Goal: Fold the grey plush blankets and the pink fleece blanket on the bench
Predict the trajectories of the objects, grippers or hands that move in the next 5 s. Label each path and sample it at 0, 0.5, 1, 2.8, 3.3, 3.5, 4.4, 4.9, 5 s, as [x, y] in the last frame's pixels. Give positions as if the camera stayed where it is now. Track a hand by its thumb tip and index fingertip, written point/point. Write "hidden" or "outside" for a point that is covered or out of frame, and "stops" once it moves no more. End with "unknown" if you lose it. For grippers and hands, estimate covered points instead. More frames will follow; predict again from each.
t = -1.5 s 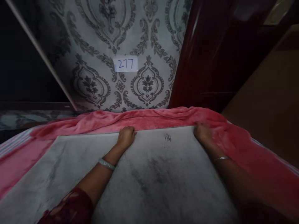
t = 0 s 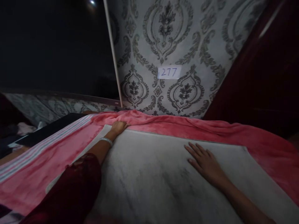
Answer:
grey plush blanket: [161, 175] [160, 173] [161, 169] [171, 176] [169, 175] [170, 177] [162, 176] [160, 173] [160, 172]
left hand: [130, 124]/[127, 127] [144, 128]/[141, 131] [163, 133]/[158, 135] [81, 163]/[84, 153] [70, 169]/[70, 170] [73, 166]/[71, 162] [121, 163]/[125, 148] [139, 143]/[142, 138] [134, 142]/[137, 134]
right hand: [189, 159]/[185, 147] [188, 158]/[185, 146] [198, 149]/[198, 140] outside unknown

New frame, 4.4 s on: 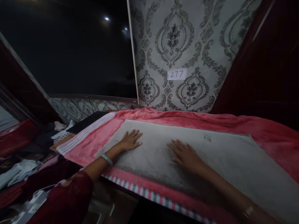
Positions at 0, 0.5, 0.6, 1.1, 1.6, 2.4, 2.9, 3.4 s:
grey plush blanket: [173, 152] [171, 152] [171, 151] [173, 151] [169, 149] [166, 151] [165, 152] [170, 150]
left hand: [141, 143]/[143, 134] [153, 131]/[155, 127] [149, 130]/[151, 125] [138, 127]/[137, 121] [150, 130]/[150, 124] unknown
right hand: [173, 158]/[168, 146] [160, 132]/[158, 128] [154, 136]/[151, 130] [153, 137]/[152, 130] [201, 134]/[201, 128] [238, 133]/[236, 130] [242, 133]/[244, 131] [243, 132]/[244, 132]

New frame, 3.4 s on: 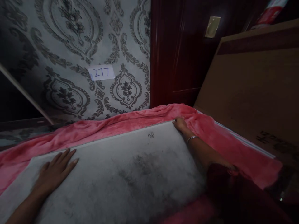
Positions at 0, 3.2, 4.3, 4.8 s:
grey plush blanket: [119, 174] [123, 184] [124, 173] [126, 174]
left hand: [71, 161]/[73, 151] outside [94, 171]/[95, 157] [91, 159]/[93, 149]
right hand: [173, 121]/[173, 121] [203, 160]/[205, 149] [124, 165]/[122, 153] [127, 153]/[126, 143]

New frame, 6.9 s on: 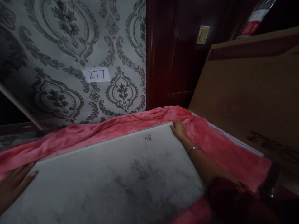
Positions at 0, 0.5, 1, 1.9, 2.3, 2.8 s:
grey plush blanket: [112, 184] [117, 182] [120, 182] [123, 180] [122, 192] [122, 200]
right hand: [171, 125]/[172, 123] [172, 125]/[172, 125] [167, 138]/[167, 131] [188, 156]/[188, 145] [194, 158]/[194, 149] unknown

